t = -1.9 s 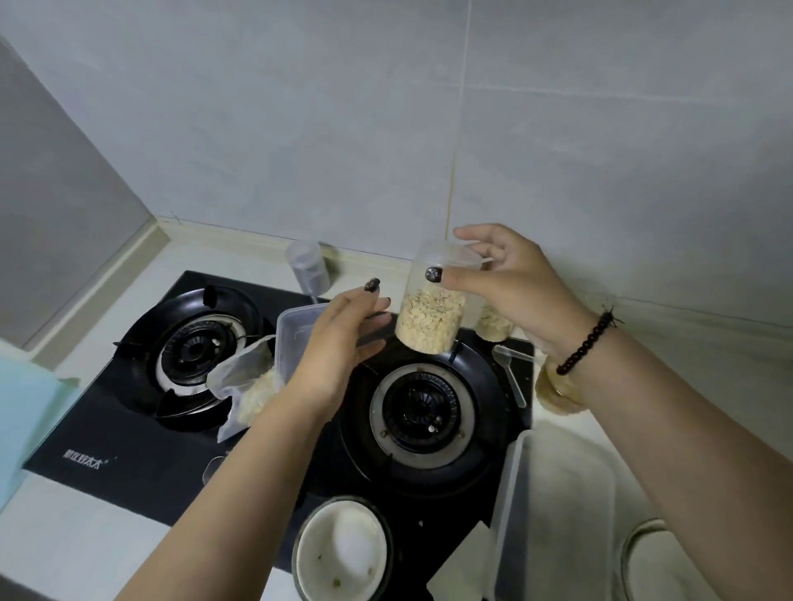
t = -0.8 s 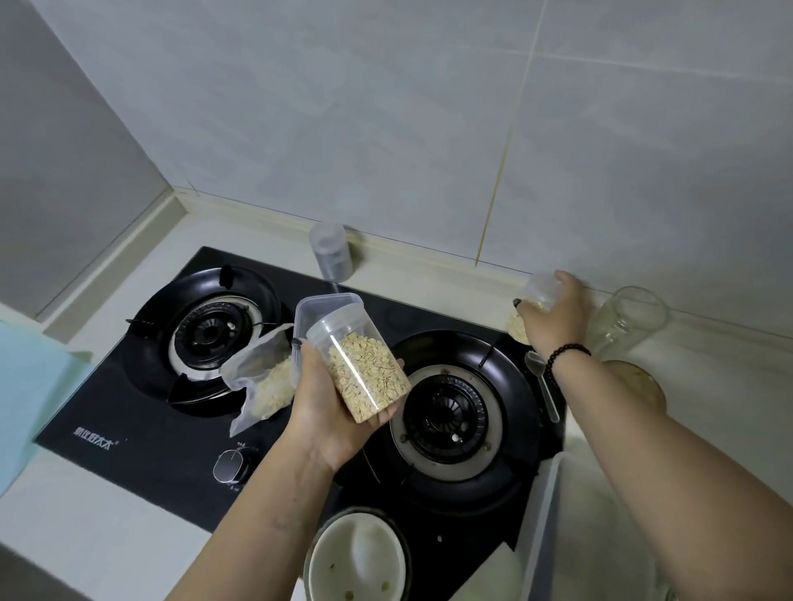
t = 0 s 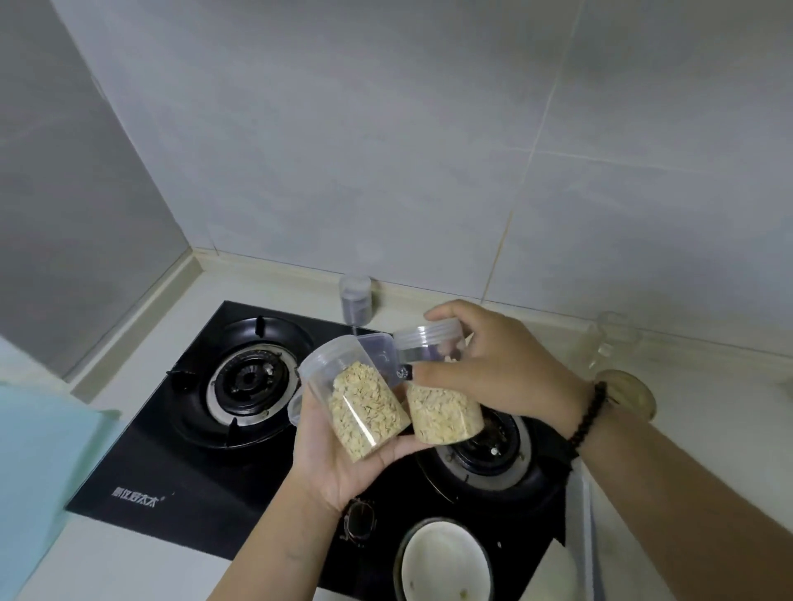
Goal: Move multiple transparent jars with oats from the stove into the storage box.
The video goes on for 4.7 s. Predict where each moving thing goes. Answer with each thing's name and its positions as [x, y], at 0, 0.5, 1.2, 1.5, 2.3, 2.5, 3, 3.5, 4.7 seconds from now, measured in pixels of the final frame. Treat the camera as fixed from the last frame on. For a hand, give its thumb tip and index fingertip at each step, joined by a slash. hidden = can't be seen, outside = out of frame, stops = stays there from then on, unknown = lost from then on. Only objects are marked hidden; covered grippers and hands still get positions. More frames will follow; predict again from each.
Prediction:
clear jar of oats: [353, 397] [223, 396] [235, 362] [227, 354] [229, 371] [234, 395] [239, 541] outside hidden
clear jar of oats: [440, 382] [286, 378] [300, 343] [289, 335] [296, 346] [302, 363] [311, 467] outside hidden
clear jar of gray powder: [357, 300] [357, 300] [357, 300] [356, 297] [353, 310] [364, 323] [365, 382] [142, 583] hidden
left hand: [343, 354]/[413, 357] [213, 358]/[293, 359] [228, 327]/[285, 333] [223, 319]/[275, 332] [208, 339]/[278, 331] [197, 366]/[275, 350] [166, 532]/[269, 464] outside unknown
right hand: [406, 376]/[417, 318] [254, 362]/[285, 315] [338, 294]/[363, 271] [334, 306]/[369, 278] [342, 296]/[344, 310] [353, 311]/[351, 322] [366, 372]/[352, 369] [127, 582]/[125, 568] unknown

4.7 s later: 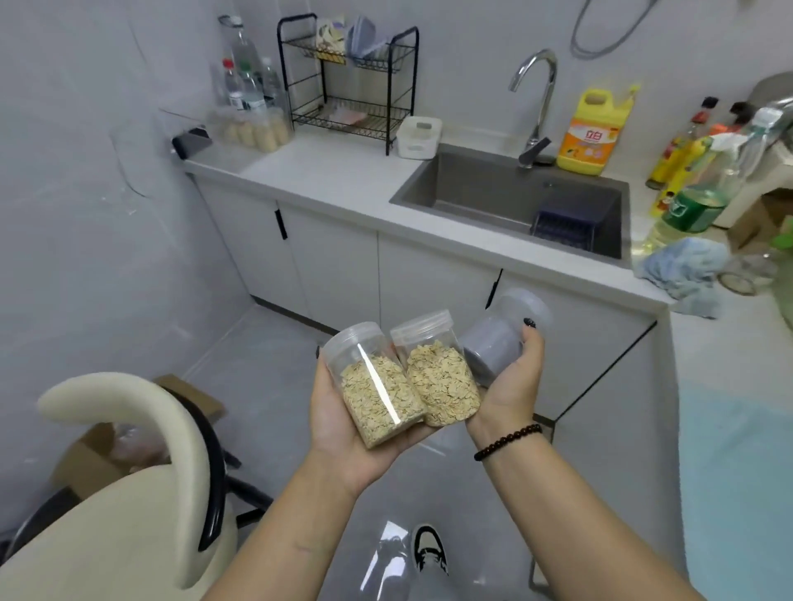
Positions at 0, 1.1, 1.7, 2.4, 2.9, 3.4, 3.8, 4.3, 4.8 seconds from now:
clear jar of oats: [373, 384] [191, 152] [188, 95] [195, 71] [205, 67] [225, 95] [240, 116] stops
clear jar of oats: [436, 369] [220, 140] [212, 87] [211, 63] [223, 66] [250, 68] [251, 56] [237, 52] [220, 59]
clear jar of gray powder: [503, 335] [266, 134] [252, 93] [238, 68] [252, 79] [281, 79] [280, 67] [266, 63] [248, 67]
left hand: [341, 339]/[413, 344] [155, 142]/[213, 148] [159, 88]/[205, 89] [193, 53]/[219, 83] [211, 52]/[227, 74] [237, 96]/[235, 101] [244, 124]/[243, 122] [237, 127]/[249, 126] [221, 55]/[230, 68]
right hand: [512, 320]/[486, 327] [259, 116]/[255, 131] [248, 75]/[246, 85] [231, 46]/[227, 64] [249, 58]/[239, 67] [278, 62]/[260, 66] [280, 47]/[270, 55] [264, 42]/[256, 55] [245, 45]/[239, 61]

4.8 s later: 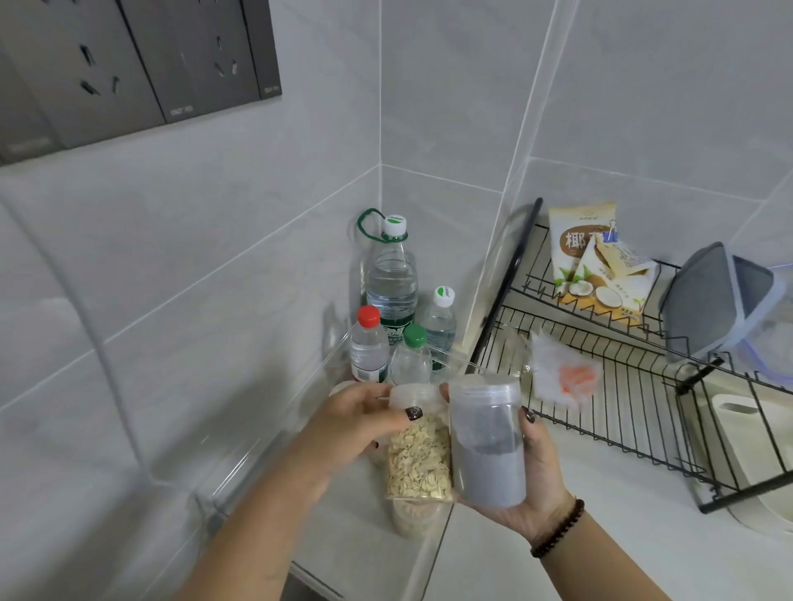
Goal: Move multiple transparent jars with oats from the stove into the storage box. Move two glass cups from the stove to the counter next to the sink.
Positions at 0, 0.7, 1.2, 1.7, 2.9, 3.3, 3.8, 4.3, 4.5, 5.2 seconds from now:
clear jar of oats: [418, 515] [418, 515] [418, 515] [418, 515] [418, 515] [418, 515] [418, 515] [406, 499] stops
clear jar of oats: [419, 446] [381, 454] [350, 458] [366, 471] stops
clear jar of gray powder: [487, 441] [450, 443] [474, 416] [474, 417] [379, 441] [317, 412] [327, 426] [331, 445] stops
left hand: [418, 422]/[409, 398] [386, 444]/[372, 399] [366, 477]/[350, 427] [381, 504]/[372, 456] [392, 457]/[367, 399] [340, 434]/[312, 376] [330, 450]/[327, 392] [326, 464]/[335, 415] [329, 461]/[333, 413] [338, 452]/[334, 413]
right hand: [517, 425]/[446, 400] [458, 421]/[408, 415] [484, 396]/[444, 393] [486, 392]/[441, 398] [364, 478]/[373, 412] [390, 462]/[399, 409] [389, 470]/[388, 424] [408, 506]/[402, 452] [408, 499]/[401, 451] [405, 485]/[394, 461]

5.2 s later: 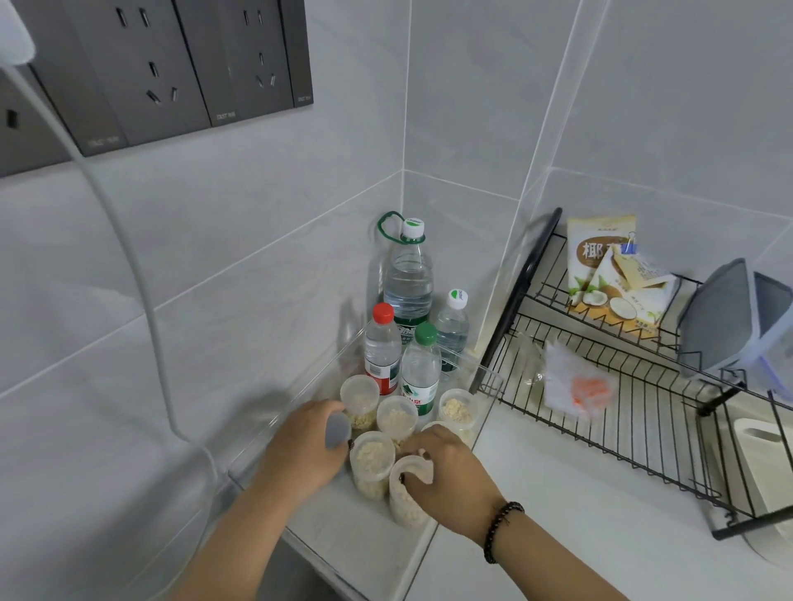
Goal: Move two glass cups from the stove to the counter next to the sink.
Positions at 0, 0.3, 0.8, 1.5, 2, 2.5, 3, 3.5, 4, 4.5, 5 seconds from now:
clear jar of oats: [410, 489] [414, 509] [414, 509] [414, 509] hidden hidden hidden hidden hidden hidden hidden
clear jar of gray powder: [337, 431] [334, 439] [328, 453] [328, 453] hidden hidden hidden hidden hidden hidden hidden
left hand: [345, 438]/[344, 401] [383, 455]/[384, 423] [470, 479]/[472, 443] outside unknown
right hand: [406, 474]/[397, 451] [445, 470]/[440, 454] [541, 493]/[542, 477] outside unknown

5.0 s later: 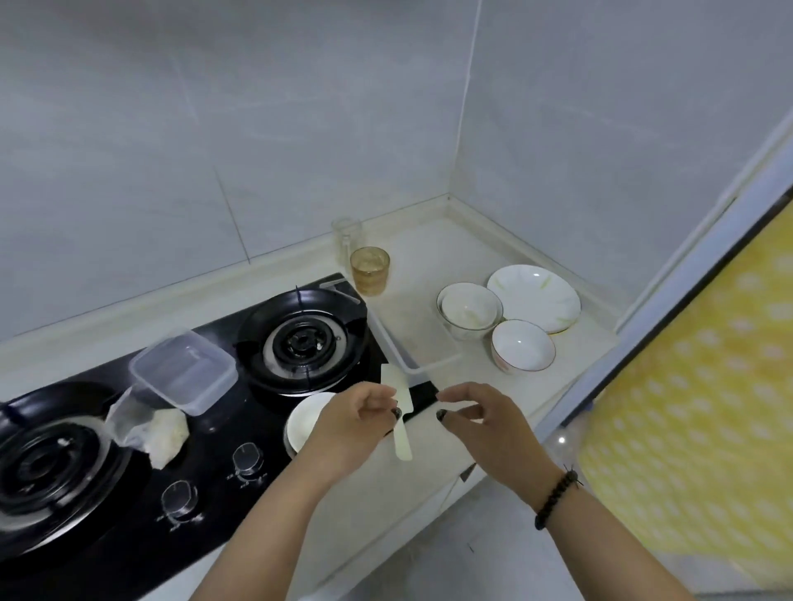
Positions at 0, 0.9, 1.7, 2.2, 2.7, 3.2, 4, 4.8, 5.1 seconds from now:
clear glass mug: [349, 240] [349, 240] [346, 237] [346, 232] [312, 208] [284, 274] [280, 269] [303, 272] [288, 283]
small clear plastic spoon: [333, 284] [333, 284] [333, 284] [333, 284] [333, 284] [333, 284] hidden [311, 248] [278, 266]
left hand: [392, 414]/[397, 394] [396, 280]/[396, 267] [351, 235]/[349, 244] [352, 237]/[359, 236] [317, 209]/[331, 210] [282, 272]/[301, 271] [282, 252]/[296, 269] [300, 260]/[314, 277] [291, 271]/[301, 281]
right hand: [441, 410]/[438, 399] [424, 253]/[419, 248] [405, 230]/[400, 227] [417, 238]/[411, 232] [373, 228]/[367, 223] [336, 267]/[326, 268] [333, 264]/[328, 266] [307, 230]/[295, 218] [320, 254]/[312, 252]

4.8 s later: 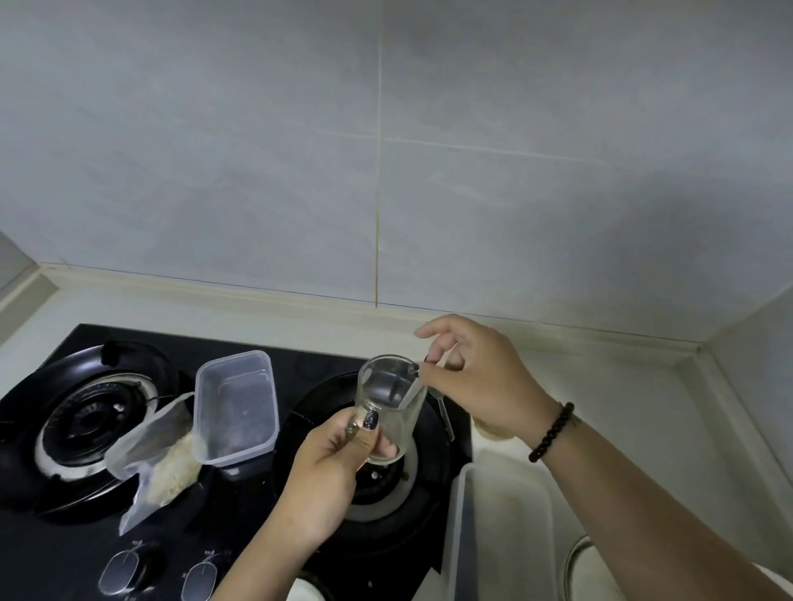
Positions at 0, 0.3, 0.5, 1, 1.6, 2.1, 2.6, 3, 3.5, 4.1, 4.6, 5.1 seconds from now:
clear glass mug: [389, 408] [366, 393] [367, 380] [351, 361] [394, 384] [411, 393] [414, 390] [383, 415] outside hidden hidden hidden
amber glass cup: [492, 427] [492, 427] [492, 427] [492, 427] [492, 427] [492, 427] [505, 404] [518, 411] [506, 517] outside hidden hidden
small clear plastic spoon: [413, 390] [362, 381] [368, 370] [351, 353] [390, 370] [403, 379] [407, 377] [379, 391] [319, 558] outside hidden hidden
small clear plastic spoon: [446, 419] [446, 419] [446, 419] [449, 420] [496, 365] [508, 384] [519, 402] [533, 406] [524, 486] outside hidden hidden
left hand: [375, 421]/[387, 444] [366, 410]/[372, 429] [363, 398]/[370, 420] [349, 380]/[359, 404] [379, 399]/[394, 428] [399, 408]/[404, 421] [400, 404]/[409, 428] [361, 425]/[382, 448] outside outside unknown
right hand: [420, 366]/[413, 341] [440, 369]/[433, 358] [441, 383]/[439, 379] [440, 389]/[441, 383] [493, 345]/[484, 339] [519, 387]/[531, 364] [477, 423]/[527, 377] [487, 431]/[548, 376] [474, 586]/[509, 449] outside unknown

